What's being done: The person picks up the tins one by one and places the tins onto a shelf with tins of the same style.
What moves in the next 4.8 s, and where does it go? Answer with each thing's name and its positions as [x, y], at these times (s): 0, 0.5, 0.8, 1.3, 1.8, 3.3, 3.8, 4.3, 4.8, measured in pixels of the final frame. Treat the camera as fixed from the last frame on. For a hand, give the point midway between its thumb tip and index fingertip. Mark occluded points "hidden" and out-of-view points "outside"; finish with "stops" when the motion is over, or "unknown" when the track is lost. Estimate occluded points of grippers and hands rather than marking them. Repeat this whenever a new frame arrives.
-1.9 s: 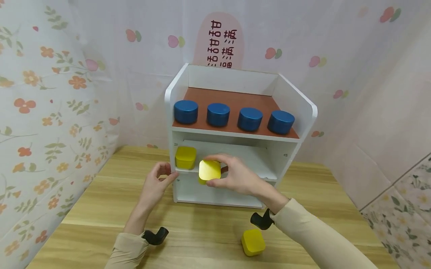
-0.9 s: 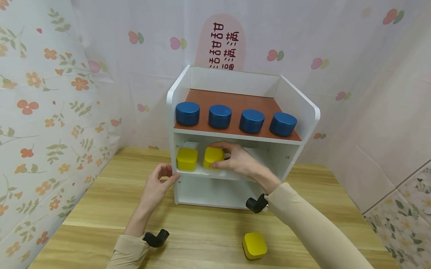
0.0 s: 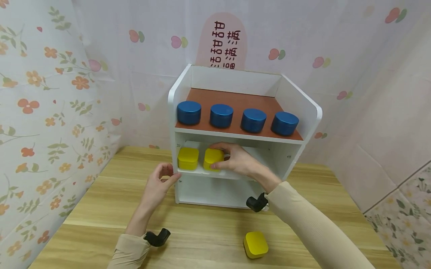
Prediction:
yellow square tin: [256, 244] [256, 244] [256, 244] [256, 244] [256, 244] [256, 244] [256, 244] [257, 243] [254, 231]
right hand: [212, 158] [212, 157] [212, 156] [218, 161] [236, 177] [261, 236] [258, 242] [258, 246] [255, 233]

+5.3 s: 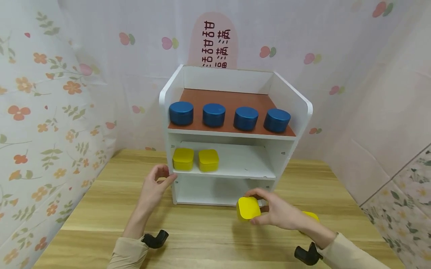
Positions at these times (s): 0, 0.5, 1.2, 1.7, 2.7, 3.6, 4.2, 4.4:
yellow square tin: [249, 208] [241, 186] [231, 157] [235, 157] stops
right hand: [249, 211] [242, 187] [232, 157] [237, 157] [235, 158] [246, 156] [266, 182] [270, 193]

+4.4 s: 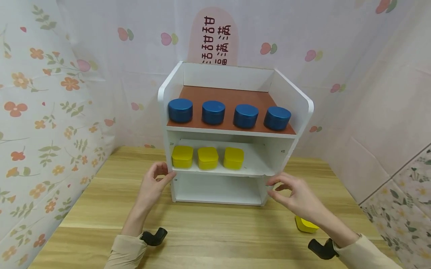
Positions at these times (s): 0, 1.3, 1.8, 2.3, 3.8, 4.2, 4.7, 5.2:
yellow square tin: [307, 223] [307, 223] [306, 221] [305, 221] [286, 197] [277, 190] [264, 179] [259, 170]
right hand: [270, 191] [315, 211] [311, 217] [308, 219] [287, 199] [279, 192] [267, 181] [263, 170]

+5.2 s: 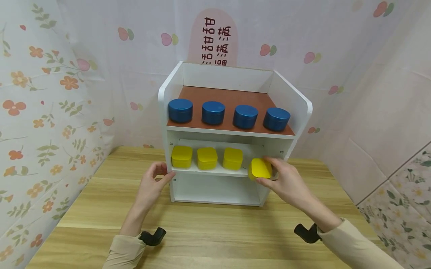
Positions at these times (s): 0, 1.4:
right hand: [262, 170] [264, 161]

